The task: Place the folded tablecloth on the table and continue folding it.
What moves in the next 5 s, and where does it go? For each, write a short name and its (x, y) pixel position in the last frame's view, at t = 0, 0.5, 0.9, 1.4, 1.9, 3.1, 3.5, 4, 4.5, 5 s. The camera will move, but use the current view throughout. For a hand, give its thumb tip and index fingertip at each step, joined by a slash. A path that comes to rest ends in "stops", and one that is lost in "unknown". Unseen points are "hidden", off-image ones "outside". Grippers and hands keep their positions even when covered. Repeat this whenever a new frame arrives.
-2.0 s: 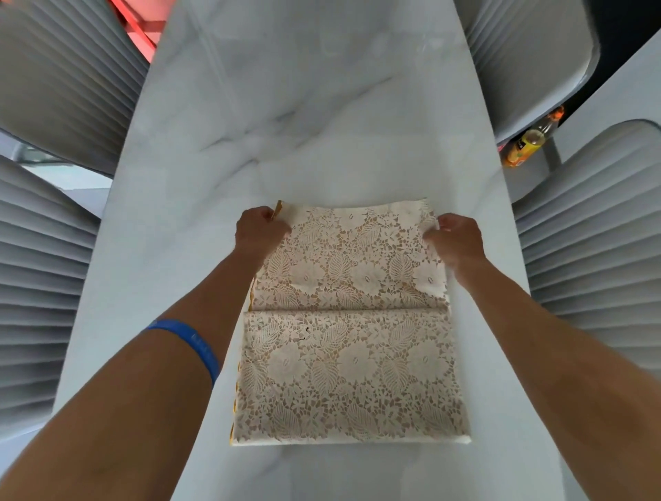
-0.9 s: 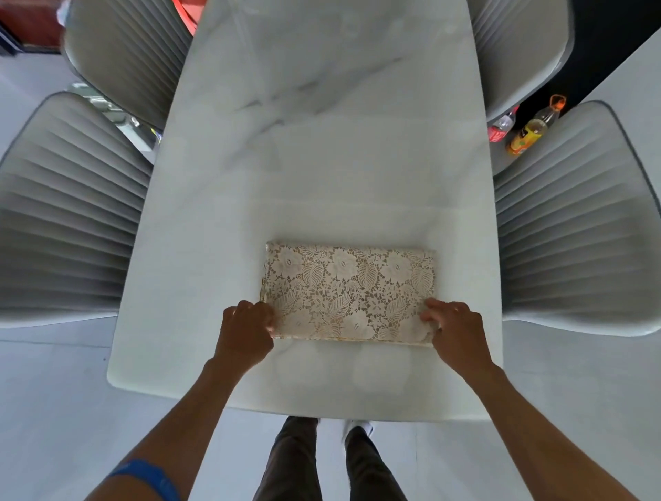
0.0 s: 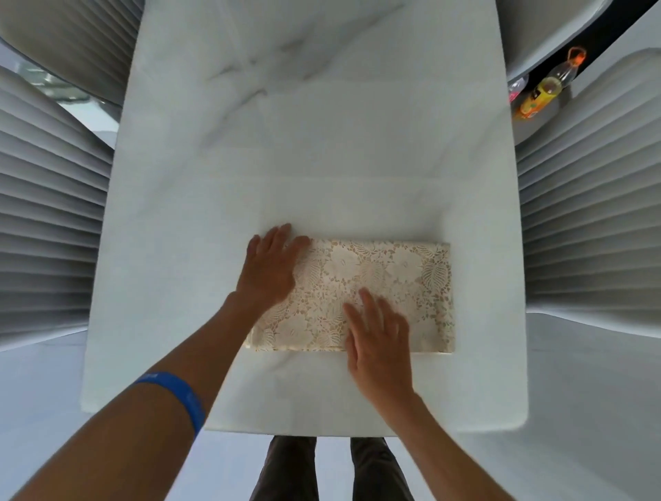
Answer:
cream lace tablecloth: (351, 295) (340, 309) (337, 356) (336, 358) (335, 357) (340, 321) (337, 316) (337, 325) (347, 354) (353, 339)
left hand: (285, 266)/(301, 237) (252, 343)/(264, 304) (290, 447)/(285, 402) (268, 446)/(292, 417) (289, 403)/(293, 414) (306, 363)/(299, 343) (334, 376)/(327, 335) (296, 409)/(308, 341) (311, 380)/(312, 367) (299, 338)/(296, 361)
right hand: (352, 330)/(352, 304) (378, 332)/(364, 306) (349, 439)/(357, 395) (378, 459)/(365, 424) (373, 446)/(375, 415) (380, 330)/(392, 338) (350, 381)/(355, 335) (380, 389)/(367, 340) (379, 386)/(370, 335) (374, 316)/(390, 323)

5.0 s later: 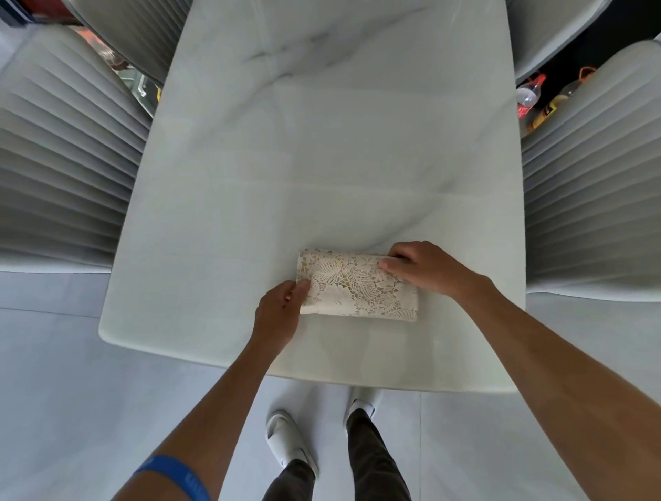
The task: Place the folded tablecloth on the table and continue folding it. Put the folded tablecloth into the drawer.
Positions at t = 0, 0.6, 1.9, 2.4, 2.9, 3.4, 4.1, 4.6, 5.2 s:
cream lace tablecloth: (356, 286) (343, 281) (341, 314) (170, 389) outside outside hidden hidden hidden
left hand: (306, 282)/(301, 304) (302, 279)/(296, 284) (322, 296)/(278, 294) (159, 431)/(142, 365) outside outside unknown
right hand: (378, 264)/(392, 273) (344, 278)/(344, 247) (335, 288)/(358, 284) (154, 349)/(200, 277) outside outside unknown

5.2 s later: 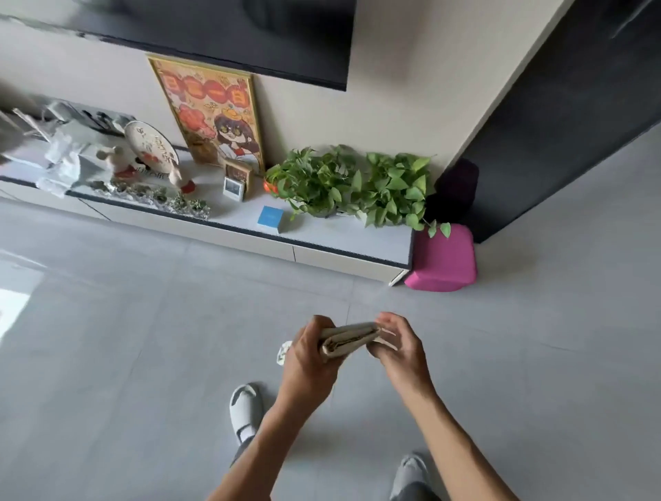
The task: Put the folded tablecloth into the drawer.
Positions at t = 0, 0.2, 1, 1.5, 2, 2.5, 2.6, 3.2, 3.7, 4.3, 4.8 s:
cream lace tablecloth: (343, 340) (295, 305) (313, 295) (313, 304) (325, 301) (319, 285) (321, 284) (338, 285) (341, 279) (337, 282) (336, 290)
grey cabinet drawer: (347, 265) (347, 265) (347, 265) (350, 266) (359, 291) (345, 303) (339, 304) stops
left hand: (344, 353)/(332, 336) (286, 318)/(292, 300) (314, 297)/(308, 290) (315, 305)/(310, 296) (324, 285)/(326, 277) (315, 267)/(312, 260) (316, 266)/(313, 259) (316, 267)/(323, 274) (319, 281)/(325, 264) (325, 287)/(326, 284) (326, 295)/(328, 291)
right hand: (366, 350)/(373, 324) (340, 296)/(347, 290) (353, 273)/(347, 275) (365, 281)/(354, 277) (355, 294)/(353, 296) (353, 294)/(349, 303) (350, 298)/(345, 308) (355, 297)/(357, 283) (361, 285)/(363, 266) (347, 289)/(347, 283) (354, 294)/(347, 286)

